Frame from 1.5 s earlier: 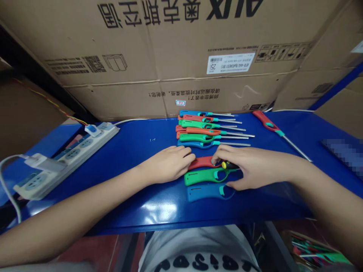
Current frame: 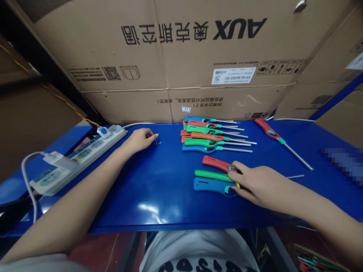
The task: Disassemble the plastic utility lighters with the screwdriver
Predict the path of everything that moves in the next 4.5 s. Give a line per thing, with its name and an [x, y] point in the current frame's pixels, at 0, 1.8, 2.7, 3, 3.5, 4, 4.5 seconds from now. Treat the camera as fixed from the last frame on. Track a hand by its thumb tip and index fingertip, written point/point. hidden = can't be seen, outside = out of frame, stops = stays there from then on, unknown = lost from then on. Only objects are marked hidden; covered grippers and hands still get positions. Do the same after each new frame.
black and yellow screwdriver: [238, 185] hidden [215, 148] [215, 148] [213, 124] [197, 124] [182, 145]
red utility lighter: [220, 165] [272, 122] [276, 131] stops
green utility lighter: [217, 176] [265, 122] [266, 130] stops
blue utility lighter: [217, 187] [259, 126] [255, 128] stops
blue utility lighter: [202, 149] [202, 149] [206, 168] [206, 167] [208, 171] stops
green utility lighter: [203, 143] [203, 143] [202, 154] [205, 155] [208, 157] [207, 157] hidden
left hand: [159, 135]/[152, 140] [169, 131]/[169, 135] [190, 175]/[195, 160] [196, 176]/[203, 159] [197, 178]/[206, 162] [192, 178]/[193, 168] [192, 180]/[191, 171]
right hand: [236, 185]/[234, 184] [266, 129]/[275, 126] [211, 158]/[212, 154] [207, 151]/[211, 151] [199, 129]/[202, 130] [183, 123]/[186, 124] [170, 148]/[176, 148]

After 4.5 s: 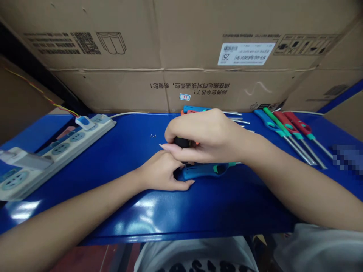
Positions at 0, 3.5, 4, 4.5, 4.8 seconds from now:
black and yellow screwdriver: [182, 143] hidden [182, 147] [179, 152] [183, 150]
blue utility lighter: [207, 171] hidden [199, 173] [191, 177] [191, 176]
right hand: [165, 147]/[173, 146] [174, 150]/[180, 150] [169, 153]/[176, 145] [171, 156]/[177, 148] [177, 154]/[183, 148]

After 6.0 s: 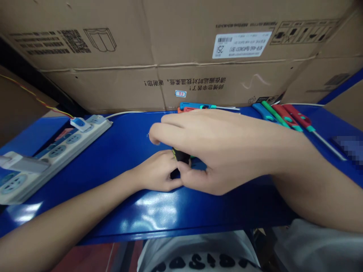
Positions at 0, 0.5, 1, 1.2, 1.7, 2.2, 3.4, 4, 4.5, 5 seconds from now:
black and yellow screwdriver: [181, 156] [184, 147] [182, 143] [181, 141] [181, 140] [182, 140] [189, 126] [187, 130] stops
blue utility lighter: [191, 172] [192, 172] [199, 170] [191, 174] [192, 172] [193, 172] [208, 166] stops
left hand: [187, 178]/[189, 172] [190, 179]/[188, 170] [190, 180]/[191, 169] [190, 180]/[189, 170] [191, 179]/[189, 170] [191, 180]/[188, 169] [191, 168]/[181, 170] [193, 167]/[182, 170] [160, 131]/[157, 136] [150, 131]/[146, 135]
right hand: [174, 159]/[174, 151] [179, 151]/[175, 144] [175, 147]/[175, 140] [172, 148]/[176, 138] [173, 148]/[175, 139] [175, 146]/[175, 138] [184, 124]/[183, 124] [181, 126]/[179, 126] [181, 125]/[184, 124] [183, 126]/[181, 123]

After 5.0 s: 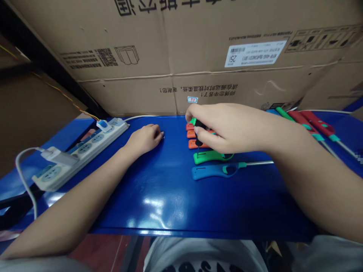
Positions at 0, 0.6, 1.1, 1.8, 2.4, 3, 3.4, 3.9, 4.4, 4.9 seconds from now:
black and yellow screwdriver: [199, 134] [198, 132] [198, 132] [197, 135] [198, 136] [194, 134] [198, 136] [194, 135] [191, 136] [190, 137]
green utility lighter: [214, 156] [214, 156] [215, 156] [216, 157] [217, 160] [216, 162] [218, 161] [217, 161] [216, 162] [204, 163]
left hand: [163, 133]/[158, 137] [177, 138]/[176, 138] [200, 163]/[200, 154] [200, 168]/[201, 156] [203, 183]/[208, 156] [200, 167]/[202, 157] [199, 167]/[200, 160] [199, 168]/[197, 160] [199, 170]/[199, 161] [199, 170]/[201, 157]
right hand: [196, 131]/[193, 128] [192, 133]/[191, 128] [190, 132]/[189, 127] [188, 134]/[187, 131] [189, 137]/[188, 133] [189, 137]/[183, 127] [189, 135]/[188, 131] [186, 138]/[186, 132] [184, 138]/[184, 133] [184, 141]/[182, 133]

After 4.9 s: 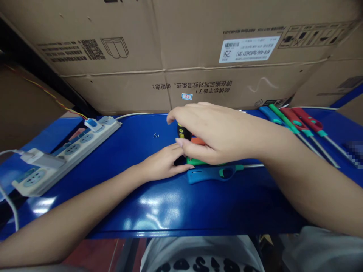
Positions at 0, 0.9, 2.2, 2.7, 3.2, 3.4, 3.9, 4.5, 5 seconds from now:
black and yellow screwdriver: [184, 135] [189, 136] [190, 134] [189, 131] [233, 106] [234, 140] [231, 161] [257, 139] [306, 111]
blue utility lighter: [214, 175] [214, 175] [214, 175] [214, 175] [214, 175] [214, 175] [212, 176] [226, 144] [286, 108]
green utility lighter: [199, 162] [210, 160] [212, 160] [212, 159] [213, 160] [212, 160] [210, 160] [228, 134] [300, 105]
left hand: [194, 168]/[196, 155] [194, 168]/[196, 154] [194, 168]/[193, 158] [194, 168]/[191, 161] [192, 160]/[190, 160] [190, 159]/[190, 160] [195, 158]/[187, 159] [161, 121]/[154, 129] [158, 127]/[152, 135]
right hand: [178, 139]/[176, 132] [179, 139]/[177, 134] [181, 138]/[179, 133] [181, 137]/[180, 130] [213, 103]/[220, 109] [224, 149]/[223, 148] [224, 171]/[224, 168] [240, 148]/[246, 146] [281, 119]/[304, 115]

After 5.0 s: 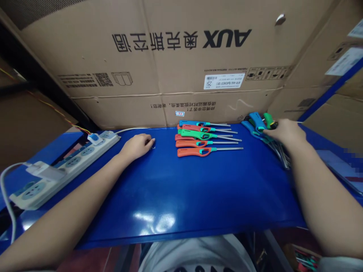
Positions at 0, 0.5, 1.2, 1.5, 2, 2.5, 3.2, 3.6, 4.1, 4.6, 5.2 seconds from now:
black and yellow screwdriver: [273, 125] [275, 124] [222, 146] [226, 147] [227, 141] [225, 137] [233, 138] [211, 125] [194, 137] [188, 144] [187, 148]
green utility lighter: [268, 120] [261, 123] hidden hidden hidden hidden hidden hidden hidden hidden hidden
orange utility lighter: [196, 152] [196, 152] [196, 157] [198, 160] [199, 164] [200, 171] [206, 178] [206, 178] [205, 174] [203, 175] [202, 176]
orange utility lighter: [194, 144] [194, 144] [194, 144] [197, 150] [198, 154] [200, 160] [205, 166] [204, 167] [199, 163] [189, 165] hidden
green utility lighter: [197, 134] [197, 134] [197, 134] [197, 134] [197, 142] [200, 150] [203, 156] [201, 157] [186, 157] hidden hidden
red utility lighter: [183, 138] [183, 138] [183, 138] [183, 138] [183, 138] [192, 137] [198, 147] [197, 148] [183, 146] hidden hidden
left hand: [155, 139]/[149, 147] [167, 142]/[164, 142] [180, 163]/[185, 157] [181, 166]/[193, 154] [184, 168]/[193, 161] [192, 176]/[196, 155] [197, 183]/[200, 161] [199, 186]/[202, 156] [196, 183]/[198, 161] [193, 180]/[192, 170] [193, 180]/[193, 170]
right hand: [257, 131]/[273, 128] [264, 127]/[273, 127] [216, 148]/[212, 145] [221, 150]/[214, 148] [223, 143]/[219, 142] [221, 137]/[218, 135] [228, 140]/[223, 139] [201, 125]/[203, 129] [181, 136]/[185, 138] [177, 143]/[182, 146] [176, 146]/[179, 149]

